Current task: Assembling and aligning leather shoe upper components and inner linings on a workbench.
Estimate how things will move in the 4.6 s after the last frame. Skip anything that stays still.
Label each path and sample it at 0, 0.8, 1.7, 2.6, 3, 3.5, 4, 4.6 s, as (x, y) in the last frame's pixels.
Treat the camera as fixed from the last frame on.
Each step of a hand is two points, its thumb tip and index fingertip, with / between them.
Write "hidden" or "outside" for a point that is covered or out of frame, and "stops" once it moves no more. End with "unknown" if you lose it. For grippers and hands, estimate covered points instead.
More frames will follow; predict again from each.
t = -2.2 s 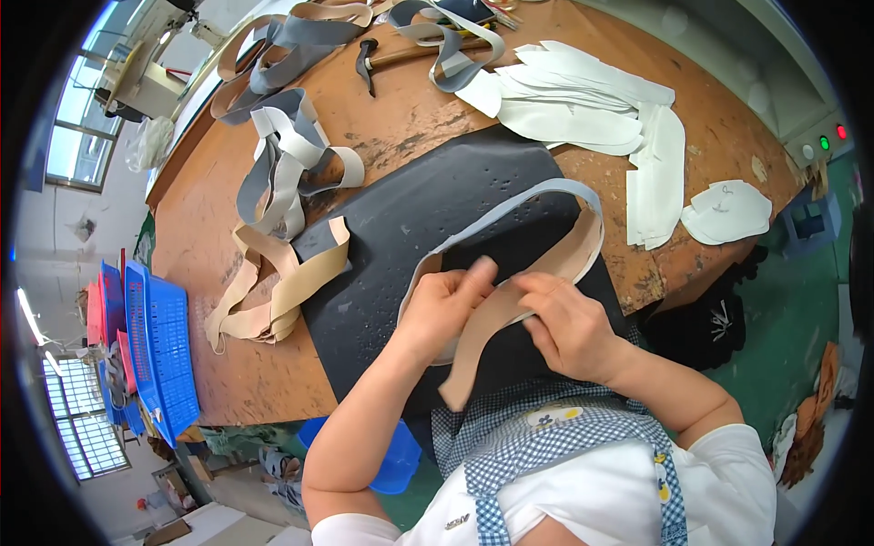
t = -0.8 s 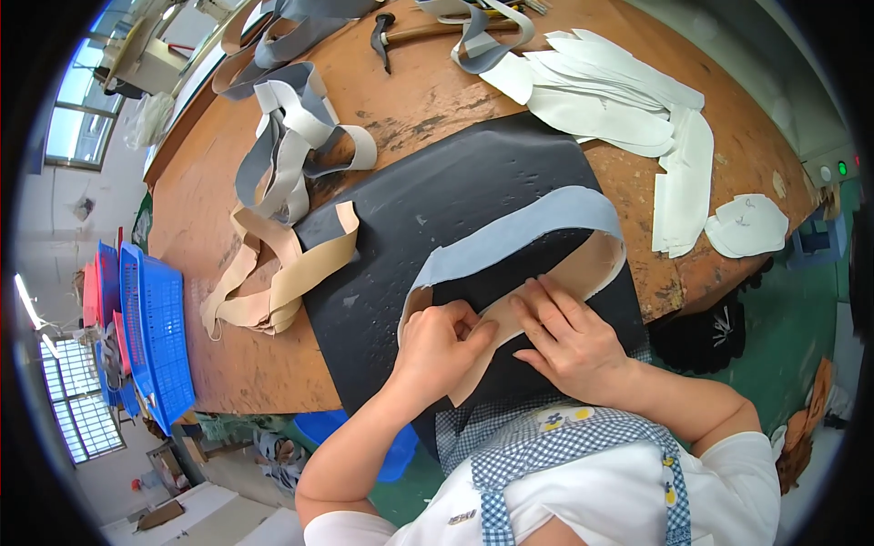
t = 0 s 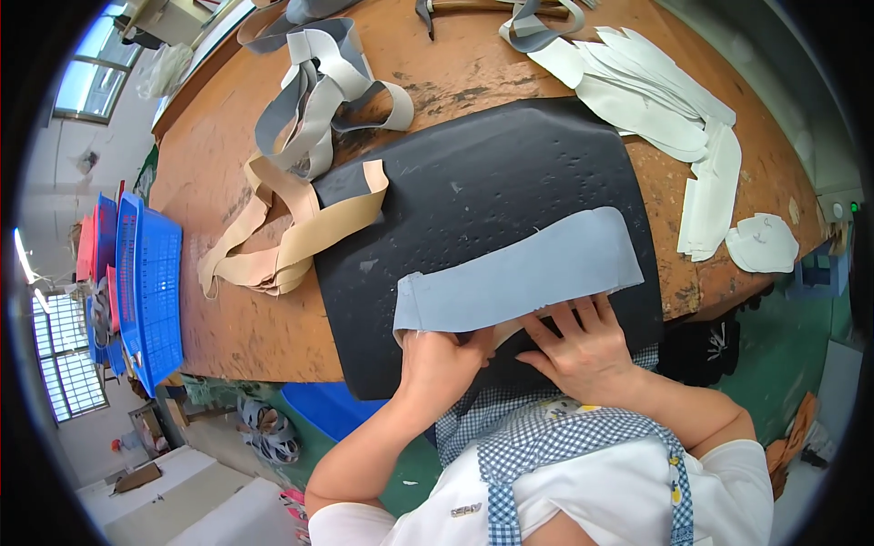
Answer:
blue-grey shoe upper loop with tan lining: (519, 277) (502, 283) (484, 283) (460, 275) (462, 272) (459, 279) (461, 273) (461, 272)
left hand: (485, 319)/(485, 313) (472, 343)/(470, 354) (464, 352)/(462, 362) (438, 379)/(442, 363) (439, 381)/(449, 357) (402, 338)/(396, 335) (432, 362)/(431, 350) (433, 361)/(440, 346)
right hand: (528, 361)/(527, 309) (518, 365)/(508, 311) (500, 386)/(483, 331) (492, 389)/(466, 351) (484, 385)/(465, 353) stops

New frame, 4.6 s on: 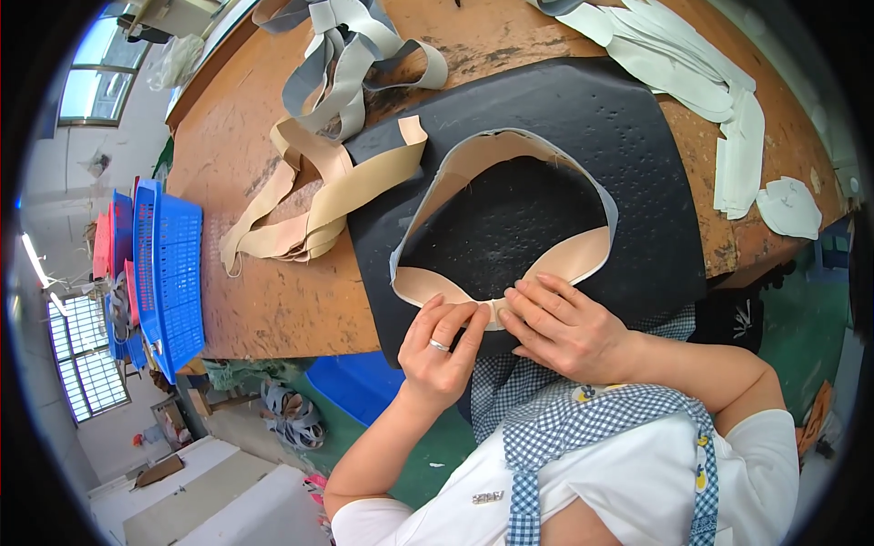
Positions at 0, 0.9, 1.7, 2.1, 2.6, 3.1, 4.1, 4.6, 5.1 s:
blue-grey shoe upper loop with tan lining: (503, 229) (505, 230) (500, 232) (498, 225) (515, 215) (515, 223) (524, 186) outside outside
grey shoe upper loop with off-white lining: (560, 5) (560, 5) (560, 5) (560, 5) (560, 5) (560, 5) (560, 5) (560, 5) outside
left hand: (475, 325)/(484, 307) (477, 330)/(488, 309) (472, 356)/(494, 331) (478, 324)/(486, 302) (509, 322)/(519, 298) (494, 351)/(490, 300) (533, 261)/(524, 264) unknown
right hand: (524, 349)/(508, 313) (524, 350)/(507, 315) (526, 344)/(510, 314) (537, 324)/(521, 303) (557, 278)/(574, 263) (522, 185)/(514, 142) (567, 261)/(571, 258) (661, 77)/(657, 64) outside

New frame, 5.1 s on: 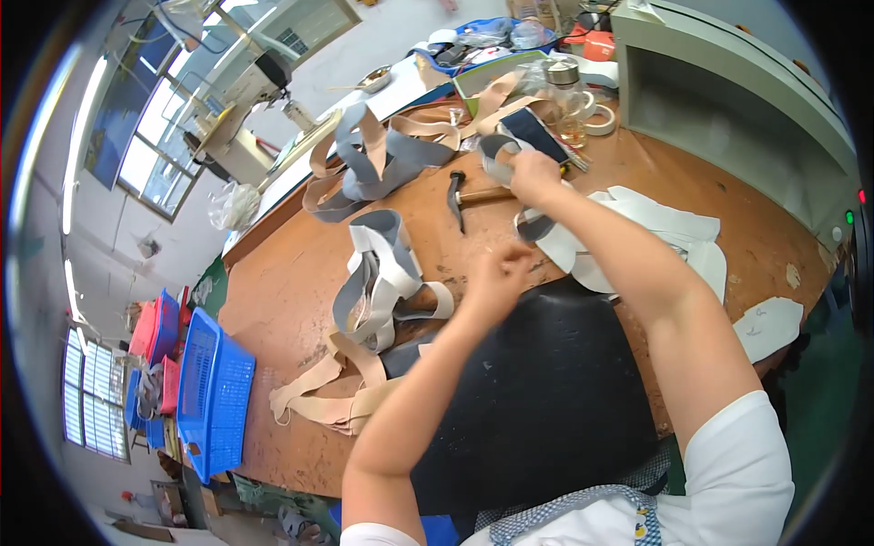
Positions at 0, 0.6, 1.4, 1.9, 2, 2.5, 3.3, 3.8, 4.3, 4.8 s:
grey shoe upper loop with off-white lining: (516, 184) (545, 291) (632, 314) (539, 318) (530, 340) stops
white notched heel stiffener piece: (557, 247) (490, 336) (548, 472) (455, 439) (475, 437) (768, 205) (758, 139) stops
white notched heel stiffener piece: hidden hidden hidden hidden hidden hidden hidden hidden (712, 265) (551, 438)
left hand: (526, 262)/(528, 255) (475, 331)/(516, 316) (543, 480)/(549, 445) (466, 430)/(455, 411) (479, 431)/(468, 410) (612, 418)/(617, 407) (608, 428)/(614, 422) (619, 427)/(626, 416) (628, 421)/(626, 394) (552, 448)/(552, 433)
right hand: (508, 180)/(509, 167) (594, 279)/(578, 216) (672, 254)/(664, 207) (592, 331)/(575, 309) (601, 391)/(612, 351) (758, 242)/(750, 241) (706, 146)/(705, 148) (724, 129)/(721, 129) (757, 214)/(741, 207) (621, 424)/(611, 438)

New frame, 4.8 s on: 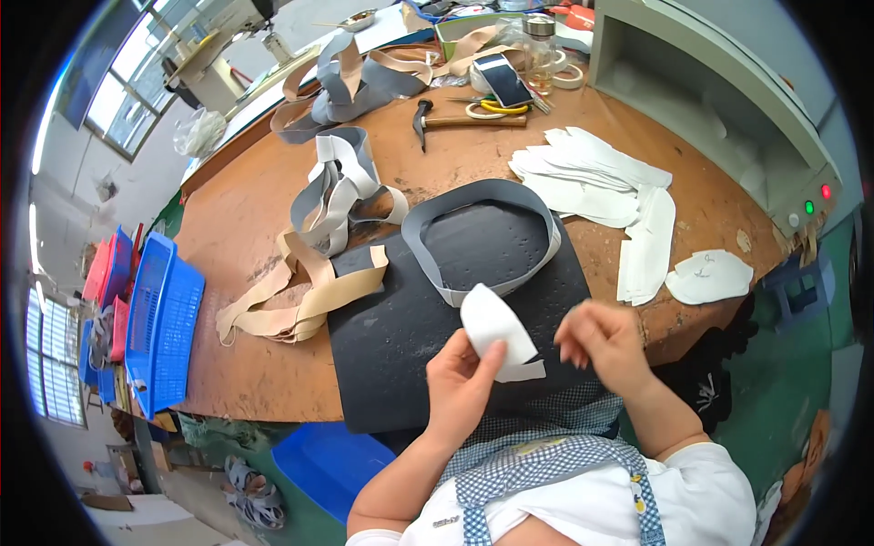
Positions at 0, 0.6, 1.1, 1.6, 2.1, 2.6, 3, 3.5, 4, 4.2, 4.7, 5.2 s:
grey shoe upper loop with off-white lining: (481, 242) (481, 242) (476, 241) (424, 321) (442, 275) (442, 275) (442, 275) (444, 284) (442, 288) (445, 288) (454, 287) (454, 287)
white notched heel stiffener piece: (500, 334) (512, 338) (575, 316) (576, 294) (577, 276) (538, 361) (550, 375) (572, 339) (533, 334) (532, 334) (519, 333) (510, 327)
left hand: (501, 344)/(501, 331) (512, 343)/(514, 327) (464, 306)/(462, 282) (432, 216)/(427, 210) (557, 308)/(544, 242) (524, 379)/(521, 358) (536, 381)/(541, 357) (461, 343)/(460, 323) (438, 347)/(442, 329) (447, 344)/(448, 323) (478, 340)/(481, 323) (478, 345)/(483, 327)
right hand: (572, 318)/(561, 337) (551, 341)/(541, 317) (589, 306)/(577, 300) (596, 286)/(580, 262) (599, 275)/(588, 248) (598, 326)/(590, 313) (560, 376)/(547, 349) (579, 324)/(560, 317) (533, 342)/(521, 317) (530, 340)/(524, 311) (519, 337)/(522, 301) (507, 337)/(513, 303)

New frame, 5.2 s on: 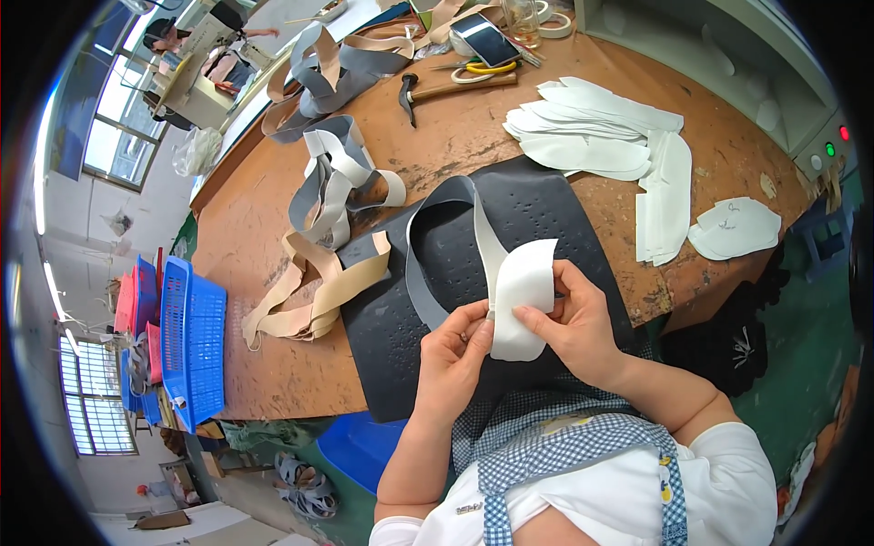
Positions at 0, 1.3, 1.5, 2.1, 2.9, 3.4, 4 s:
grey shoe upper loop with off-white lining: (462, 263) (453, 262) (450, 265) (443, 273) (452, 283) (499, 230) (550, 248)
white notched heel stiffener piece: (523, 302) (484, 296) (485, 297) (481, 308) (486, 296) (472, 262) (556, 305)
left hand: (490, 324)/(496, 303) (463, 322)/(462, 308) (463, 324)/(461, 309) (482, 325)/(478, 303) (473, 347)/(466, 335) (445, 307)/(430, 298) (533, 324)/(514, 299)
right hand: (520, 313)/(524, 275) (491, 291)/(493, 265) (491, 289)/(493, 267) (482, 285)/(490, 259) (495, 278)/(506, 237) (509, 309)/(491, 271) (556, 259)/(557, 281)

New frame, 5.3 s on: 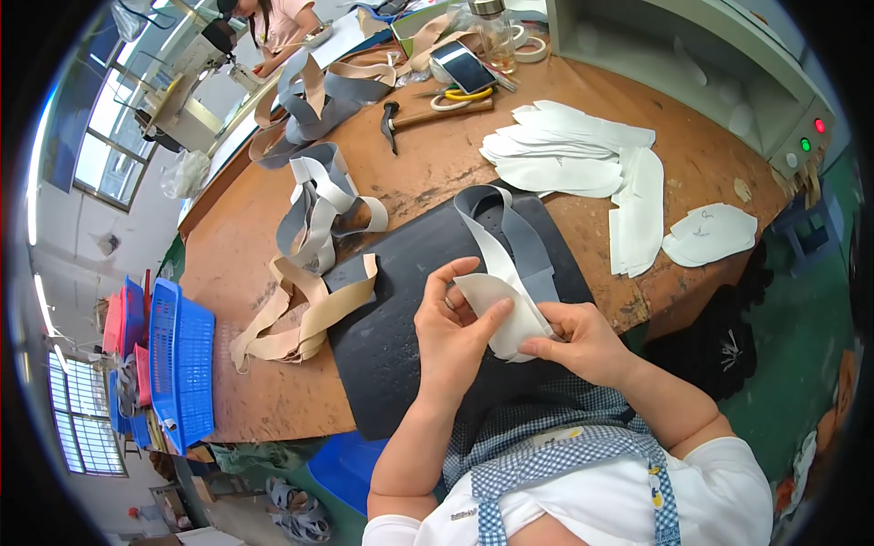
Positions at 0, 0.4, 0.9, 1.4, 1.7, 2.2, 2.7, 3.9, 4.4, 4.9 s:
grey shoe upper loop with off-white lining: (508, 270) (509, 271) (507, 277) (486, 278) (488, 261) (488, 260) (482, 267) (476, 295) (495, 395) (417, 263)
white notched heel stiffener piece: (508, 317) (509, 320) (517, 325) (487, 308) (491, 294) (477, 282) (464, 289) (457, 312) (417, 366) (401, 320)
left hand: (508, 303)/(474, 264) (503, 304)/(472, 272) (504, 302)/(471, 268) (464, 292)/(467, 283) (470, 291)/(488, 286) (492, 310)/(479, 288) (428, 291)/(446, 287) (436, 314)/(448, 287) (422, 403)/(441, 364) (330, 317)/(291, 272)
right hand: (522, 347)/(511, 331) (523, 341)/(511, 325) (531, 347)/(511, 319) (521, 341)/(514, 334) (508, 303)/(508, 307) (496, 278)/(493, 293) (482, 297)/(486, 306) (513, 273)/(514, 297) (587, 356)/(561, 419) (517, 208)/(503, 207)

